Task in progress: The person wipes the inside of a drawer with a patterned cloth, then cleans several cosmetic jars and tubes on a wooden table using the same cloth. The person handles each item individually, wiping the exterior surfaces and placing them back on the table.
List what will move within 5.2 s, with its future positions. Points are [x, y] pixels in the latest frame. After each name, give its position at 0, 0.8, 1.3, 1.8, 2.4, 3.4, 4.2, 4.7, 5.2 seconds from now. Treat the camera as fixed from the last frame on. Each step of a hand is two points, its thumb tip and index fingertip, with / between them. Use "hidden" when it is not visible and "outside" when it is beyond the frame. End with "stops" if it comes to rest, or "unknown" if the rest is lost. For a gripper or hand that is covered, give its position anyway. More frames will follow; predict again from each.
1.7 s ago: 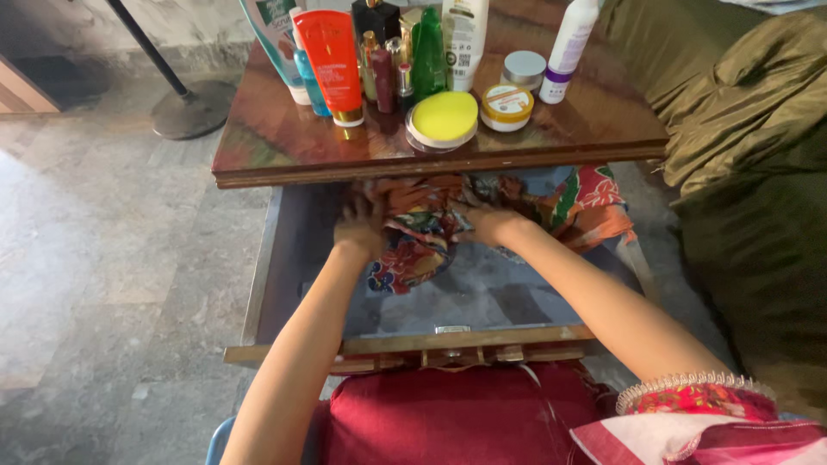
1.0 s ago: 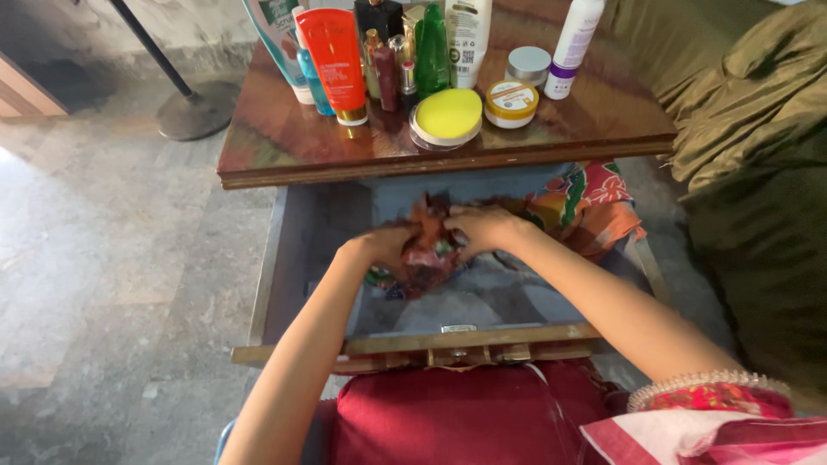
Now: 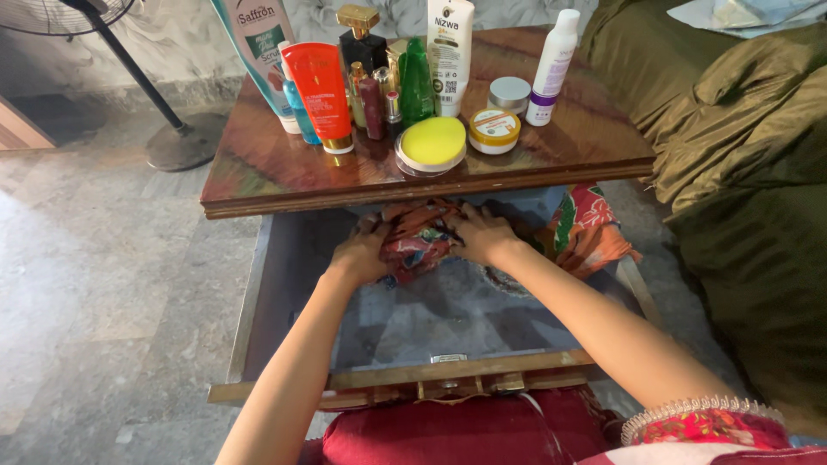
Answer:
orange floral patterned cloth: [433, 240] [433, 261] [428, 244] [432, 294] [427, 256] [451, 333] [468, 290] [441, 296] [445, 320]
left hand: [398, 270]/[389, 221] [406, 286]/[402, 247] [408, 285]/[399, 227] [411, 312]/[405, 296] [406, 283]/[395, 226] [371, 347]/[381, 334] [436, 304]/[441, 272] [422, 308]/[423, 278] [389, 254]/[401, 259]
right hand: [454, 253]/[450, 219] [457, 289]/[448, 253] [448, 255]/[441, 220] [463, 311]/[451, 282] [454, 265]/[444, 227] [437, 338]/[450, 329] [495, 273]/[492, 245] [441, 329]/[411, 248] [432, 326]/[409, 275]

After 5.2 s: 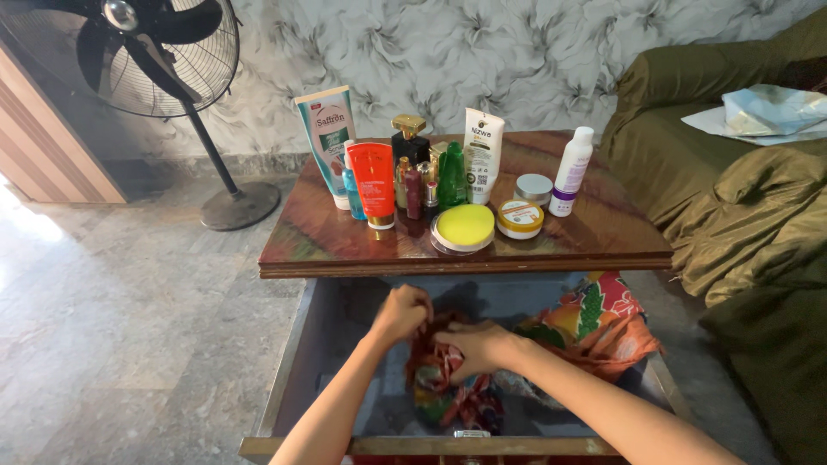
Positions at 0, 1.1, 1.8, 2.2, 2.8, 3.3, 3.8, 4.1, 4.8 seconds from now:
orange floral patterned cloth: [465, 381] [495, 393] [493, 358] [506, 353] [483, 356] [492, 332] [478, 344] [478, 348] [486, 343]
left hand: [416, 313]/[427, 318] [417, 319]/[428, 303] [424, 317]/[431, 305] [421, 318]/[427, 308] [416, 321]/[418, 312] [424, 328]/[428, 296] [441, 320]/[444, 289] [447, 324]/[441, 295] [446, 322]/[436, 289]
right hand: [453, 385]/[434, 334] [494, 414]/[494, 403] [492, 373]/[466, 319] [504, 369]/[502, 342] [411, 393]/[398, 355] [466, 334]/[469, 293] [435, 372]/[438, 348] [455, 365]/[457, 319] [462, 353]/[452, 306]

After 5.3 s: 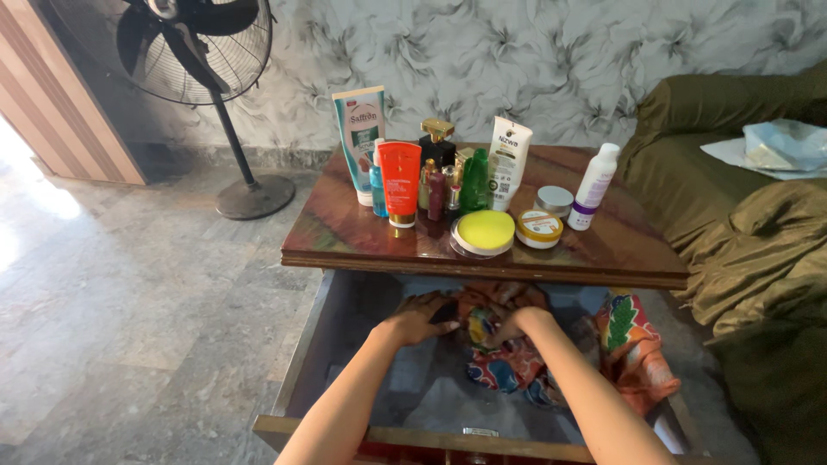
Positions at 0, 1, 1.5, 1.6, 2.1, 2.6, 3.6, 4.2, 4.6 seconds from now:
orange floral patterned cloth: [510, 342] [540, 340] [537, 343] [538, 343] [537, 344] [538, 346] [538, 347] [477, 346] [489, 351]
left hand: [454, 328]/[449, 295] [453, 329]/[439, 298] [452, 329]/[438, 297] [454, 329]/[439, 299] [453, 330]/[442, 298] [455, 338]/[447, 308] [442, 349]/[441, 312] [431, 331]/[428, 298] [417, 331]/[425, 306]
right hand: [488, 351]/[491, 302] [502, 339]/[513, 308] [506, 340]/[512, 309] [506, 338]/[508, 312] [503, 339]/[520, 314] [506, 339]/[524, 301] [504, 340]/[521, 318] [442, 368]/[448, 335] [449, 342]/[458, 309]

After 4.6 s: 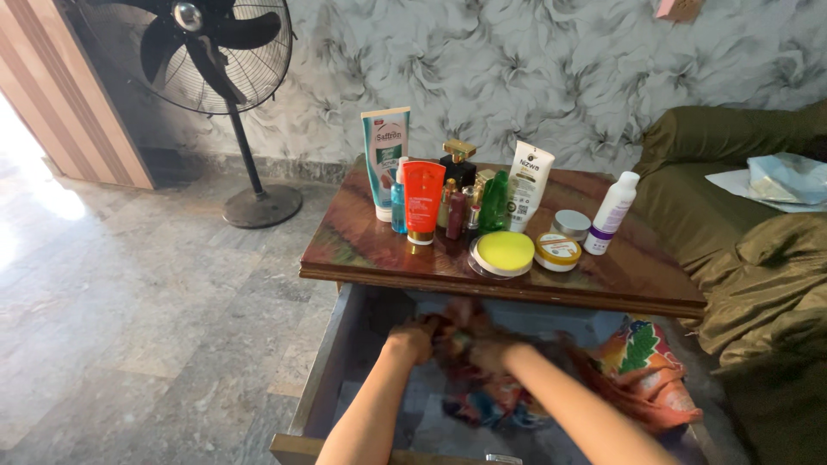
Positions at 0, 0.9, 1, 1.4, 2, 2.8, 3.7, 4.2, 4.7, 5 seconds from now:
left hand: [427, 349]/[434, 323] [433, 347]/[439, 320] [432, 351]/[444, 311] [432, 352]/[451, 313] [468, 389]/[476, 309] [453, 404]/[464, 329] [455, 376]/[454, 324] [420, 339]/[406, 314] [447, 357]/[422, 364] [438, 361]/[427, 364]
right hand: [458, 361]/[467, 328] [451, 374]/[458, 335] [430, 386]/[431, 343] [476, 356]/[484, 312] [482, 350]/[498, 312] [463, 400]/[446, 354] [478, 373]/[468, 334] [474, 369]/[478, 328] [474, 379]/[475, 326] [480, 405]/[461, 359]

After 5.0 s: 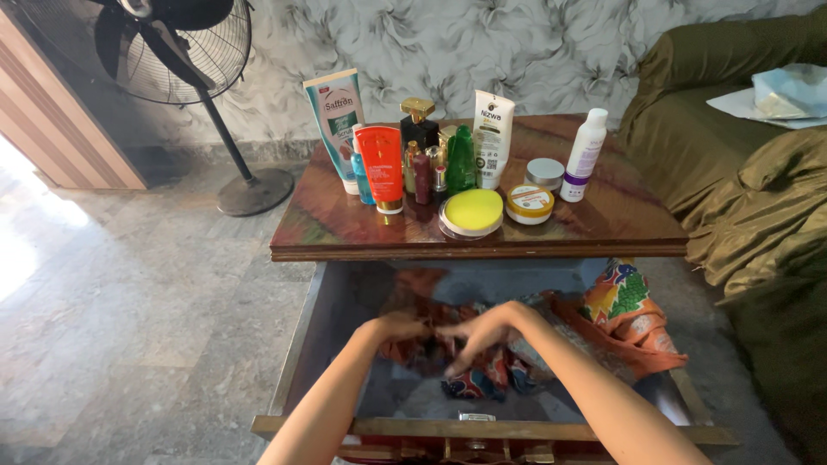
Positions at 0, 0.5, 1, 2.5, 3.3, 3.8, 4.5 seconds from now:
orange floral patterned cloth: [476, 346] [480, 366] [487, 349] [504, 323] [472, 306] [508, 309] [483, 296]
left hand: [425, 334]/[418, 337] [423, 314]/[410, 299] [417, 295]/[394, 274] [479, 324]/[480, 277] [439, 320]/[430, 288] [468, 321]/[471, 282] [436, 311]/[432, 281]
right hand: [458, 374]/[444, 330] [465, 404]/[428, 376] [452, 412]/[406, 382] [527, 353]/[496, 300] [471, 314]/[443, 283] [528, 316]/[506, 288] [493, 313]/[488, 284]

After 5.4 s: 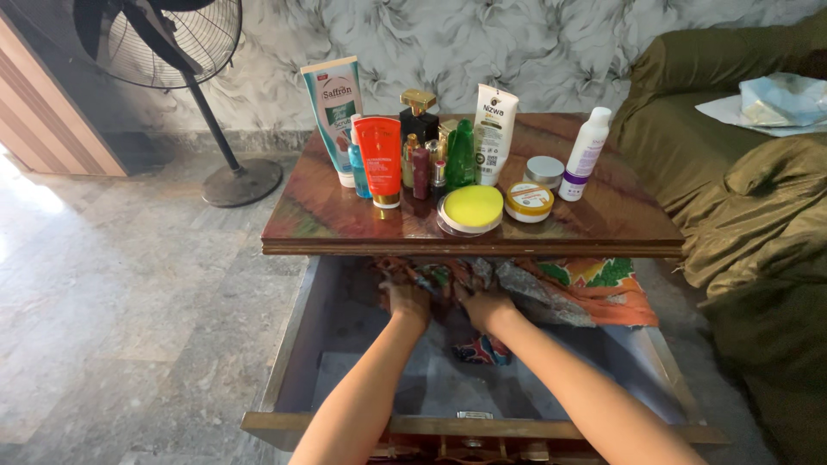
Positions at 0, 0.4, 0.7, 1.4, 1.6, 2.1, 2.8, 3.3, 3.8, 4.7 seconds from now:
orange floral patterned cloth: [472, 291] [510, 300] [488, 291] [481, 288] [480, 290] [505, 309] [489, 295] [487, 298] [483, 289] [536, 357]
left hand: [423, 307]/[413, 287] [461, 306]/[468, 278] [448, 291]/[452, 268] [436, 285]/[443, 253] [437, 302]/[445, 263] [473, 321]/[479, 283] [454, 298]/[458, 271] [437, 280]/[436, 271] [424, 280]/[426, 266] [424, 282]/[433, 267]
right hand: [477, 313]/[457, 282] [483, 313]/[477, 282] [497, 311]/[492, 274] [486, 297]/[468, 252] [486, 309]/[469, 260] [487, 333]/[501, 280] [483, 314]/[485, 265] [455, 303]/[452, 267] [457, 308]/[453, 272] [500, 377]/[488, 365]

